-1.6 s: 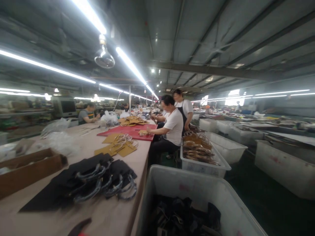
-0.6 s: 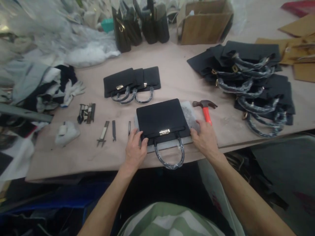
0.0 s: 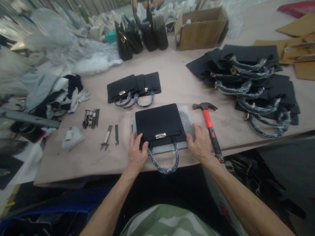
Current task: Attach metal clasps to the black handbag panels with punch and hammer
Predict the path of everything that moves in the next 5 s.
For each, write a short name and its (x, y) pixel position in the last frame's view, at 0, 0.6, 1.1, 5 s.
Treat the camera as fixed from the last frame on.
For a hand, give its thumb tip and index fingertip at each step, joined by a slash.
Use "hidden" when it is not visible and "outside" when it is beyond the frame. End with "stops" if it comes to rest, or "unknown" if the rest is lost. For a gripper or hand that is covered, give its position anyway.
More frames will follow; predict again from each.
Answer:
left hand: (145, 141)/(142, 134) (148, 140)/(150, 141) (144, 143)/(151, 140) unknown
right hand: (188, 133)/(192, 124) (174, 135)/(171, 134) (174, 135)/(170, 136) unknown

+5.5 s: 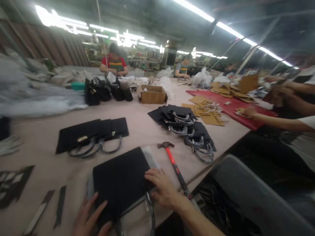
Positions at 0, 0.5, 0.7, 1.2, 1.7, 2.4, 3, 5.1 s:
black handbag panel with handle: (122, 181) (124, 173) (125, 172) (126, 173) (123, 174) (126, 172) stops
flat dark metal punch: (61, 205) (61, 205) (61, 205) (61, 205) (81, 194) (107, 180) (116, 185) (125, 186)
left hand: (110, 217)/(109, 196) (112, 210)/(109, 195) (112, 210)/(109, 195) (84, 206)/(85, 199) unknown
right hand: (155, 190)/(143, 175) (152, 185)/(146, 172) (151, 186)/(146, 172) (149, 185)/(144, 170) (151, 186)/(145, 172) (153, 186)/(145, 173) (155, 186)/(145, 172) (169, 159)/(173, 162)

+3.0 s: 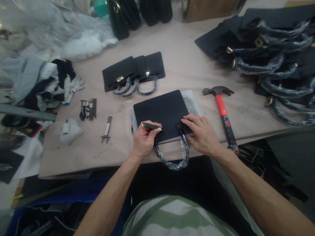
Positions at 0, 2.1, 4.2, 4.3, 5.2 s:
flat dark metal punch: (152, 127) (160, 129) hidden (165, 128) (159, 123)
left hand: (158, 129)/(156, 126) (163, 130)/(164, 128) unknown
right hand: (191, 136)/(182, 121) (221, 111)/(227, 116) (190, 138)/(189, 123) (176, 141)/(172, 127) (176, 137)/(172, 124)

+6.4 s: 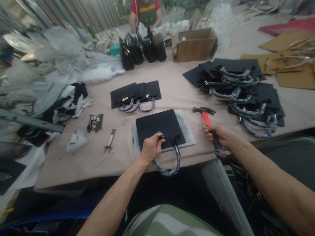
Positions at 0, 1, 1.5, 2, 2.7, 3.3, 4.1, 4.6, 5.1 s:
red-handled claw hammer: (206, 128) (196, 133) (201, 131) (206, 130) (206, 130) (206, 130) (206, 130) (206, 130) (205, 127)
flat dark metal punch: (160, 136) hidden hidden hidden hidden (123, 144) stops
thin round metal punch: hidden hidden hidden hidden (132, 135) (130, 134) (156, 133) (159, 135) (161, 137)

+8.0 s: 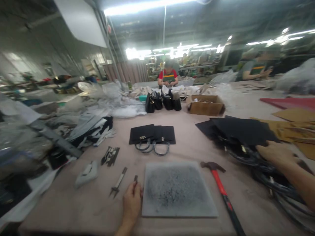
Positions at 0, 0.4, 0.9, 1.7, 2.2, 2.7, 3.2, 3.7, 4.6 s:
black handbag panel with handle: (142, 133) (142, 133) (141, 134) (167, 178) (168, 178) stops
two-pronged metal punch with taped shank: (119, 182) (119, 182) (119, 182) (119, 182) (119, 182) (119, 176) (118, 177) (137, 179) (139, 185)
left hand: (140, 181)/(140, 189) (136, 170)/(135, 170) (142, 143)/(142, 144) outside outside (120, 183)/(117, 181) (122, 183)/(116, 183) (146, 187)/(146, 182) (147, 190)/(147, 186)
right hand: (254, 133)/(254, 142) (185, 174)/(183, 166) (176, 183)/(175, 174) (178, 205)/(178, 188) (168, 204)/(165, 190) (169, 203)/(166, 187) (170, 205)/(167, 188) (164, 199)/(161, 187) (165, 196)/(158, 191)

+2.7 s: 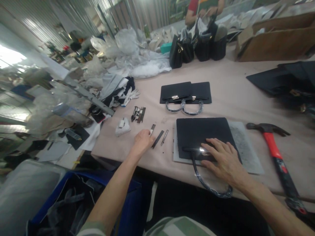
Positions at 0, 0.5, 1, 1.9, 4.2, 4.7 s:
red-handled claw hammer: (275, 153) (275, 153) (275, 153) (275, 153) (241, 151) (305, 160)
two-pronged metal punch with taped shank: (151, 131) (151, 132) (171, 134) (173, 139) (187, 143) (186, 144)
left hand: (153, 136)/(150, 135) (155, 136)/(149, 136) (182, 141)/(180, 138) (182, 144)/(181, 141) (188, 150)/(191, 149) (188, 150)/(190, 147)
right hand: (204, 158)/(202, 145) (205, 159)/(202, 145) (201, 154)/(196, 144) (200, 152)/(192, 147) (250, 174)/(270, 188) (299, 159)/(297, 168)

